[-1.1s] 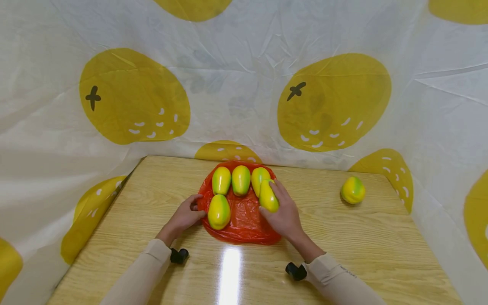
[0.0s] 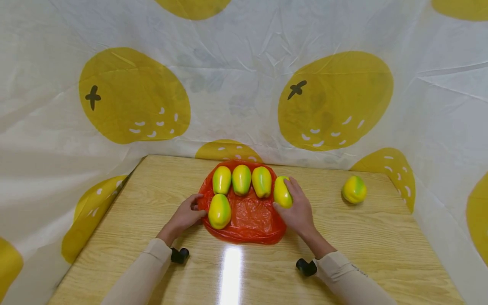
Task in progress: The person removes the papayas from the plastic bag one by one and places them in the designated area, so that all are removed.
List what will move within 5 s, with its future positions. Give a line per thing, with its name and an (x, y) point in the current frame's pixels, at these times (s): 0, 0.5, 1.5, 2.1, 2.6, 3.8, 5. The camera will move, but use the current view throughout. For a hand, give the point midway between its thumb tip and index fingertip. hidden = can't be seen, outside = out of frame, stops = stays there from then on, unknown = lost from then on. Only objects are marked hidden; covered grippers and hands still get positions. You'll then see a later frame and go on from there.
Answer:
yellow-green papaya: (284, 192) (289, 191) (298, 189) (304, 188) (310, 187) (320, 184) (325, 182)
right hand: (285, 191) (291, 190) (301, 189) (306, 188) (312, 187) (324, 184) (327, 182)

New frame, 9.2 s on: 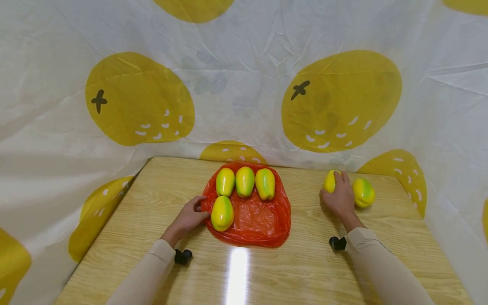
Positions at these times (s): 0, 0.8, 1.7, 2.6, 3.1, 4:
right hand: (336, 181) (335, 182) (333, 182) (316, 179) (302, 183) (284, 193)

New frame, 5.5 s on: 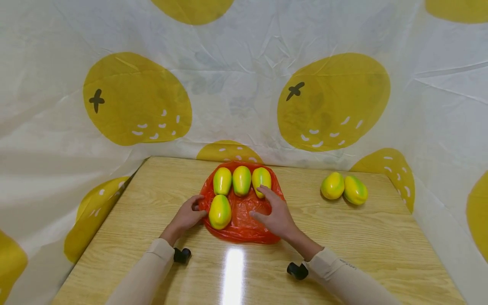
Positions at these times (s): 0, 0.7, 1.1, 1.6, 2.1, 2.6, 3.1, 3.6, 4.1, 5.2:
right hand: (258, 201) (246, 205) (239, 206) (230, 206) (224, 207) (221, 206) (218, 206) (219, 208) (220, 210) (226, 207)

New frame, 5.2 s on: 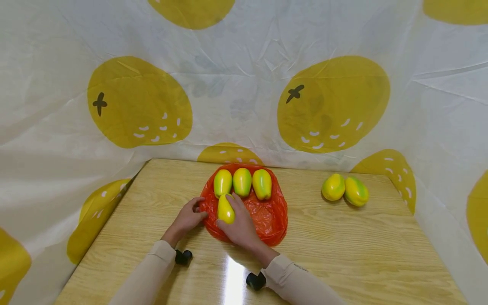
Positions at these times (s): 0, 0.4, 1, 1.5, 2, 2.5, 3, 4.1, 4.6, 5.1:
yellow-green papaya: (227, 209) (230, 208) (234, 205) (238, 202) (245, 199) (252, 195) (259, 191) (272, 187) (275, 187) (281, 185)
right hand: (226, 208) (229, 206) (233, 203) (238, 201) (246, 197) (253, 192) (260, 190) (272, 186) (276, 185) (283, 184)

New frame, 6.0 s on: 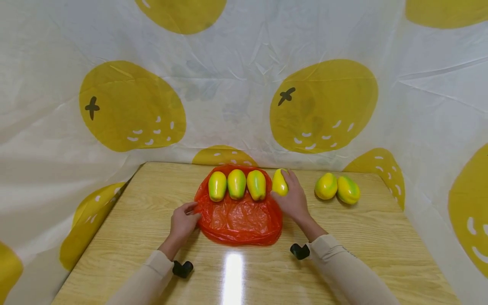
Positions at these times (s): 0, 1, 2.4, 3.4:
yellow-green papaya: (281, 183) (287, 180) (296, 177) (298, 176)
right hand: (282, 181) (290, 179) (298, 177) (300, 175)

